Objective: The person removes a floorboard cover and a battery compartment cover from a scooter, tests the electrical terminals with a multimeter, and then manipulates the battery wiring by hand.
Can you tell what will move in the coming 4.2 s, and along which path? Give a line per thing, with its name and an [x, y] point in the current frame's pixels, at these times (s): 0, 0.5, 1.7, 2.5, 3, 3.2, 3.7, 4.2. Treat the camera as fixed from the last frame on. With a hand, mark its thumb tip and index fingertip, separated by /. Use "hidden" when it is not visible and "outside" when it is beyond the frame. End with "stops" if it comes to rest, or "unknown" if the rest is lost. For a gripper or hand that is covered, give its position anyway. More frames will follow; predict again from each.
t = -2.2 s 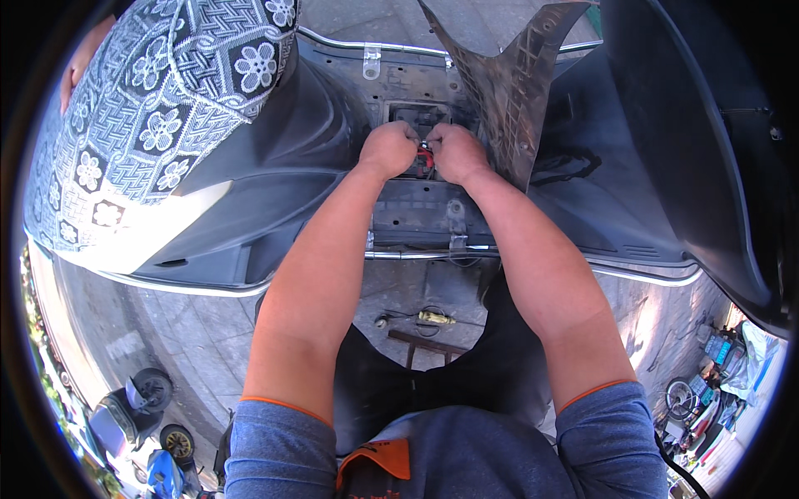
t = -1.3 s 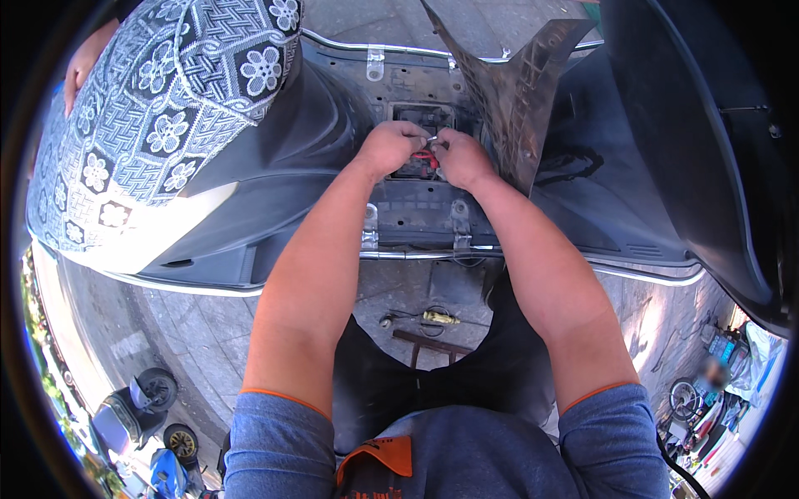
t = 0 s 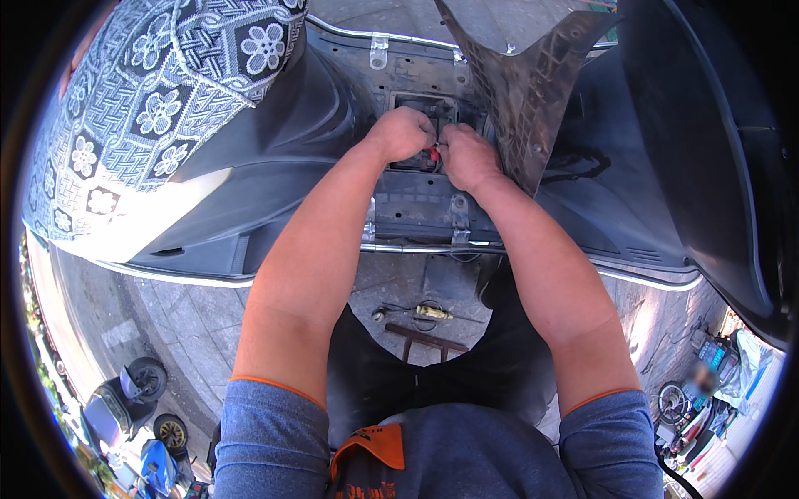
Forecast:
thin black battery wire: [438, 143] [438, 141] [436, 142] [434, 143] [432, 141] [435, 139] [429, 129] [434, 132]

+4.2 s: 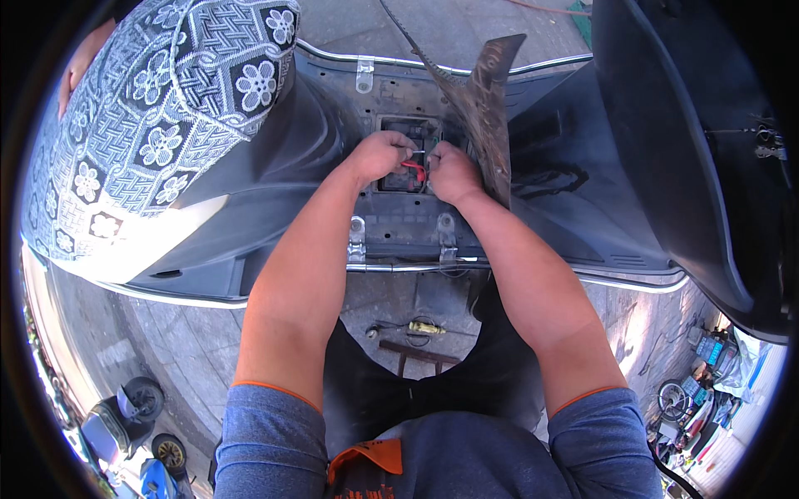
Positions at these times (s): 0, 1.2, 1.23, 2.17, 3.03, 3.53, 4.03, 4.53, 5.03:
black rubber floor mat: [484, 115] [484, 115] [484, 115] [465, 118] [450, 113] [441, 156] [428, 178] stops
left hand: [410, 152]/[415, 152] [414, 152]/[418, 153] [414, 153]/[418, 153] [418, 162]/[419, 159] [403, 135]/[395, 123] [423, 186]/[421, 176] [517, 435]/[521, 415] unknown
right hand: [430, 157]/[434, 159] [429, 164]/[434, 159] [429, 164]/[434, 159] [432, 165]/[434, 156] [420, 171]/[428, 147] [442, 314]/[439, 300] [445, 327]/[440, 315] [450, 341]/[448, 331] [436, 331]/[431, 323]

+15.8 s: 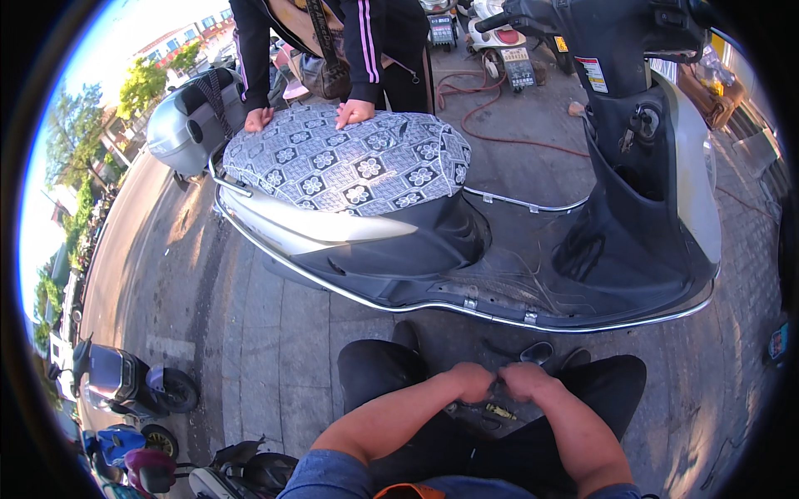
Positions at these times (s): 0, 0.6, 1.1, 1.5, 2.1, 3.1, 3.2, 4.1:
right hand: [507, 387]/[503, 381] [506, 387]/[503, 380] [506, 387]/[503, 380] [506, 386]/[503, 380] [506, 385]/[503, 380] [508, 386]/[504, 382] [505, 383]/[501, 378] [519, 356]/[518, 350]

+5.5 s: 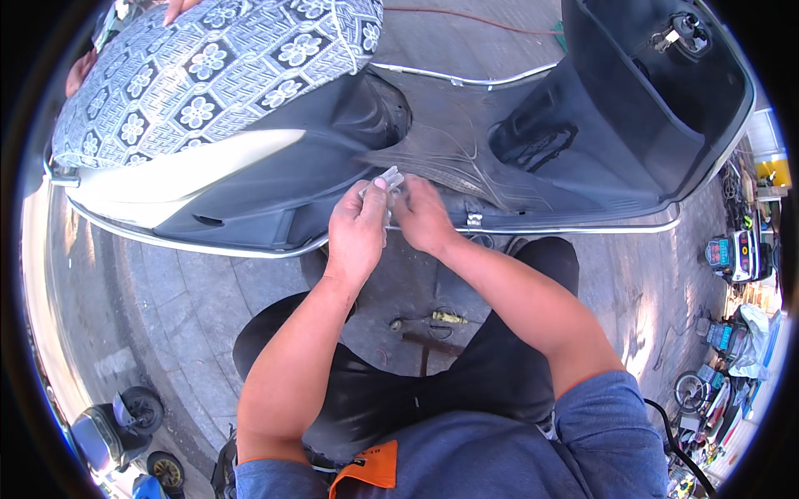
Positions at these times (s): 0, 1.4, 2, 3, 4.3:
black rubber floor mat: [452, 147] [503, 86] [505, 100] stops
small silver lighter: [390, 180] [435, 121] [444, 119] [444, 139] [442, 148]
left hand: [379, 179]/[392, 204] [443, 128]/[443, 128] [428, 131]/[422, 127] [436, 138]/[442, 137] [434, 142]/[432, 137]
right hand: [400, 195]/[406, 175] [453, 120]/[451, 117] [456, 121]/[458, 126] [455, 145]/[451, 144] [456, 149]/[452, 146]

